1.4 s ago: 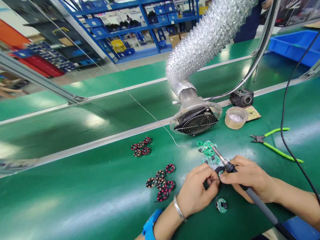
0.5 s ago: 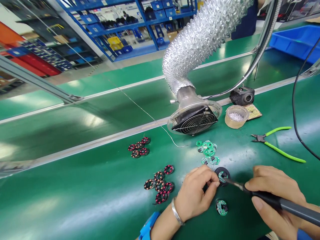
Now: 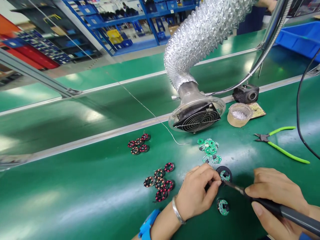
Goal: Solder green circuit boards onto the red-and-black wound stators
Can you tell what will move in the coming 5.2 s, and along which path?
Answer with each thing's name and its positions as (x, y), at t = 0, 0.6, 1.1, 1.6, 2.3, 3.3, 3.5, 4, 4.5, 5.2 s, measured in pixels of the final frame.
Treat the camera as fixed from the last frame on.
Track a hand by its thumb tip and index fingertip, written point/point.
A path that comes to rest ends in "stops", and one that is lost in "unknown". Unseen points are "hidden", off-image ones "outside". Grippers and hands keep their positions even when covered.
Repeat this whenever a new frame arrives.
soldering iron: (275, 208) (274, 209) (248, 183) (247, 190) (249, 190) (273, 202) (273, 202) (281, 198) (246, 183) (244, 195)
left hand: (217, 181)/(219, 186) (217, 181)/(219, 186) (216, 181)/(218, 186) (218, 181)/(221, 186) (216, 181)/(219, 186) (214, 183)/(219, 187) (214, 183)/(219, 188) (215, 183)/(219, 187) (228, 185)/(226, 175) (220, 184)/(220, 188)
right hand: (258, 200)/(247, 200) (259, 202)/(248, 201) (235, 174)/(223, 169) (234, 179)/(221, 176) (238, 181)/(223, 178) (258, 200)/(246, 197) (257, 199)/(244, 197) (265, 197)/(253, 188) (232, 177)/(223, 173) (234, 186)/(220, 186)

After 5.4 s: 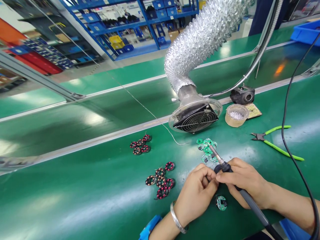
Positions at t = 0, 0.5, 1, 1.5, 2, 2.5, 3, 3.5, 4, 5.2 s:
soldering iron: (239, 189) (239, 188) (264, 191) (262, 193) (261, 193) (262, 192) (262, 192) (261, 193) (261, 198) (243, 181)
right hand: (230, 181)/(217, 180) (228, 183)/(216, 180) (249, 190)/(235, 182) (247, 193)/(237, 192) (249, 191)/(239, 191) (248, 192)/(238, 190) (248, 192)/(238, 189) (247, 191)/(236, 191) (248, 194)/(236, 193) (230, 179)/(220, 175)

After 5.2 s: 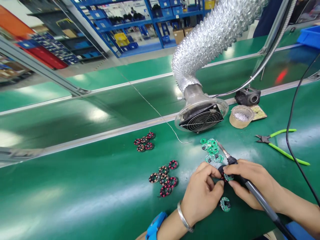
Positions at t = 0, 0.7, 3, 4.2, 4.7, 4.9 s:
soldering iron: (248, 183) (246, 184) (246, 172) (245, 186) (244, 171) (240, 175)
green circuit board on stator: (228, 177) (225, 180) (110, 121) stops
red-and-black wound stator: (173, 165) (173, 165) (170, 164) hidden (228, 175) (229, 175)
left hand: (220, 183)/(221, 182) (221, 181)/(224, 178) (180, 177)/(174, 162) (224, 180)/(218, 177) (228, 183)/(229, 180) (224, 180)/(227, 184)
right hand: (234, 180)/(225, 176) (231, 180)/(223, 175) (238, 175)/(229, 170) (233, 180)/(228, 180) (236, 177)/(226, 166) (231, 179)/(224, 173)

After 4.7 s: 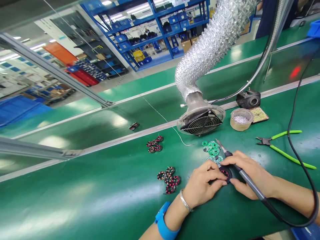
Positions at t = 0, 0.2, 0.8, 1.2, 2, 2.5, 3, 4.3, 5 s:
soldering iron: (241, 172) (237, 176) (243, 168) (240, 186) (237, 178) (236, 178) (241, 186) (256, 205) (255, 204)
green ring circuit board: hidden hidden (209, 161) (219, 172) (222, 178) stops
left hand: (226, 183)/(227, 180) (222, 180)/(225, 184) (208, 163)/(207, 162) (222, 173)/(214, 176) (210, 176)/(212, 179) (218, 180)/(219, 182) (217, 182)/(218, 184) (215, 181)/(216, 184) (215, 180)/(216, 183)
right hand: (234, 177)/(223, 167) (229, 179)/(221, 173) (233, 171)/(226, 162) (226, 177)/(218, 178) (227, 180)/(219, 175) (229, 178)/(216, 175) (232, 182)/(219, 180) (246, 197)/(234, 195) (245, 199)/(234, 195)

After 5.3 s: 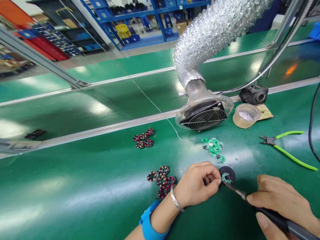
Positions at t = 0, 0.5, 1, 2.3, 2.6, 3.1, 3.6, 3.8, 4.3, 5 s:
soldering iron: (275, 218) (264, 189) (244, 182) (245, 191) (245, 188) (246, 191) (276, 189) (281, 194) (278, 199) (282, 198)
left hand: (217, 183)/(219, 186) (216, 183)/(219, 185) (224, 187)/(226, 188) (221, 185)/(221, 186) (220, 185)/(220, 184) (222, 181)/(219, 184) (222, 183)/(219, 184) stops
right hand: (260, 208)/(249, 206) (243, 178)/(233, 170) (231, 178)/(221, 174) (233, 183)/(222, 180) (233, 181)/(222, 177) (233, 183)/(222, 180) (251, 181)/(238, 165) (261, 194)/(246, 184) (260, 199)/(249, 197) (262, 196)/(252, 195)

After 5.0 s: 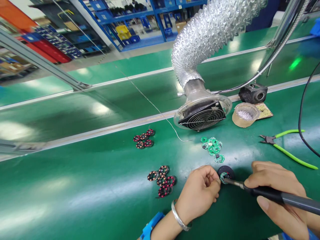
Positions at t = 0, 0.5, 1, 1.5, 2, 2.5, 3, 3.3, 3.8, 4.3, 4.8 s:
soldering iron: (279, 197) (275, 197) (274, 196) (278, 193) (275, 195) (277, 196) (278, 184) (267, 175) (244, 181) (243, 179) (244, 194)
left hand: (219, 184)/(218, 185) (218, 185)/(218, 185) (218, 185)/(218, 186) (218, 185)/(218, 185) (218, 185)/(219, 186) (218, 184)/(219, 186) (218, 185)/(218, 185) (231, 192)/(222, 179) (223, 185)/(222, 173) (224, 183)/(222, 188) (224, 183)/(219, 186)
right hand: (260, 195)/(249, 193) (255, 194)/(245, 195) (255, 194)/(245, 196) (259, 196)/(248, 192) (255, 195)/(246, 196) (258, 195)/(248, 193) (255, 180)/(245, 170) (245, 164)/(239, 158) (231, 183)/(223, 173) (233, 182)/(223, 173) (234, 188)/(222, 186)

